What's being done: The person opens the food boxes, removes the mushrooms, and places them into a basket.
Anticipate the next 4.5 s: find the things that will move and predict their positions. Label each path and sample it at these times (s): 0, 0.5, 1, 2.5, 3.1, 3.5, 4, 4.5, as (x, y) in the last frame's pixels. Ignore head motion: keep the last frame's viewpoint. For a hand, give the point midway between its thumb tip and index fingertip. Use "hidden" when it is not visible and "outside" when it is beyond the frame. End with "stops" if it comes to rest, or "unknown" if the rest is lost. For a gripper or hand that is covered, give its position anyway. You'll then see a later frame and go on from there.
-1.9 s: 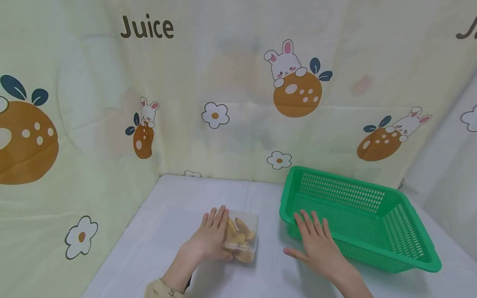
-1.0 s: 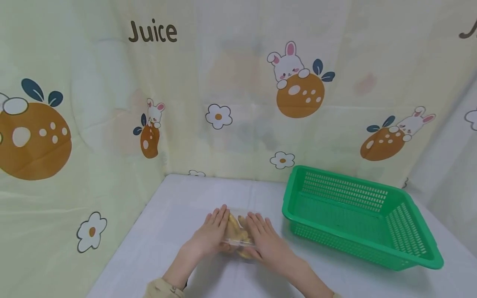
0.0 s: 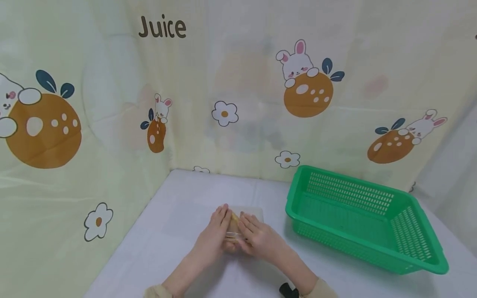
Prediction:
brownish yellow mushroom: (235, 229) (235, 229) (235, 229) (227, 227) (228, 226) (228, 224) (236, 213) (264, 204)
left hand: (241, 226) (233, 216) (232, 218) (234, 221) stops
right hand: (244, 227) (248, 216) (258, 187) (241, 219) (239, 221) (239, 222) (249, 207) (276, 197)

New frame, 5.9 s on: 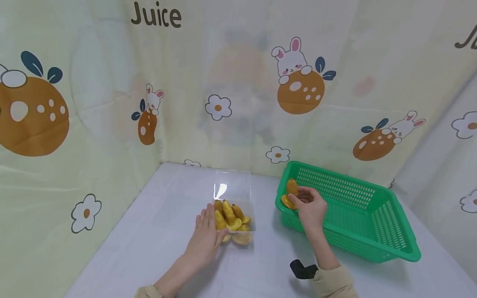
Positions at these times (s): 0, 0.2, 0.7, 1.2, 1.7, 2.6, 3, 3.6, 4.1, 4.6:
yellow mushroom: (230, 215) (230, 215) (230, 215) (230, 215) (230, 215) (230, 215) (230, 215) (224, 202) (228, 204) (235, 203)
right hand: (299, 190) (299, 191) (300, 190) (299, 190) (282, 190) (248, 194) (238, 197) (228, 200) (233, 199) (243, 189)

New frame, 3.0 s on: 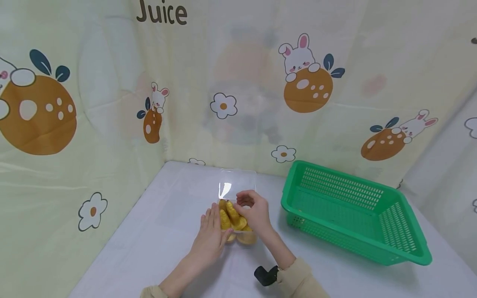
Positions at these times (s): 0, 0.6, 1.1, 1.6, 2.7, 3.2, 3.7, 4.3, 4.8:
yellow mushroom: (234, 214) (230, 208) (234, 209) (239, 208) (295, 189) (304, 198) stops
right hand: (243, 199) (234, 201) (238, 200) (249, 191) (313, 177) (320, 185) (319, 186) (317, 185) (297, 185)

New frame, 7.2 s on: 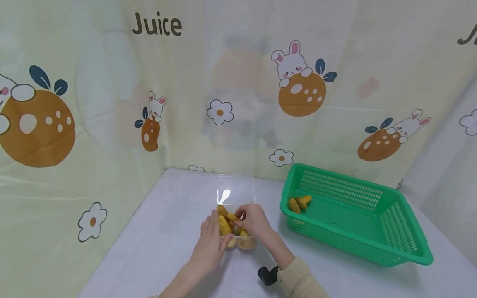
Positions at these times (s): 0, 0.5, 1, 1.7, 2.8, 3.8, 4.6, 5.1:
yellow mushroom: (234, 219) (234, 220) (235, 221) (274, 198) (334, 224) stops
right hand: (242, 218) (243, 215) (246, 212) (288, 191) (323, 194) (267, 205) (250, 223) (251, 225)

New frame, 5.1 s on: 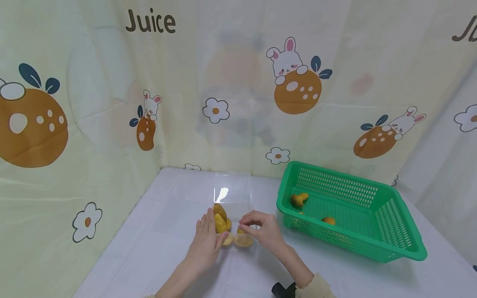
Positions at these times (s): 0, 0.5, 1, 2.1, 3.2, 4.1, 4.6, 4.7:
yellow mushroom: (243, 237) (243, 236) (246, 220) (305, 200) (300, 206) stops
right hand: (247, 223) (248, 221) (260, 202) (324, 186) (262, 198) (231, 215) stops

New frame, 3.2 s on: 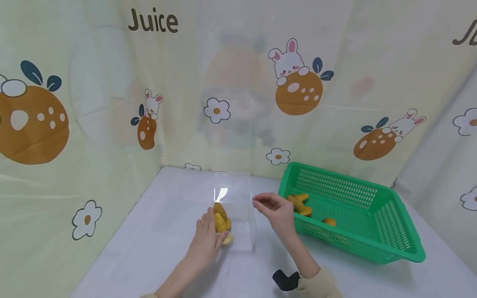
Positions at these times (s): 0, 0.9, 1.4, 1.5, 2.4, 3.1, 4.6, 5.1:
yellow mushroom: (221, 226) (221, 226) (221, 226) (221, 227) (221, 226) (234, 211) (322, 211) (322, 211)
right hand: (263, 198) (231, 215) (228, 215) (229, 215) (229, 219) (245, 201) (324, 189) (312, 185)

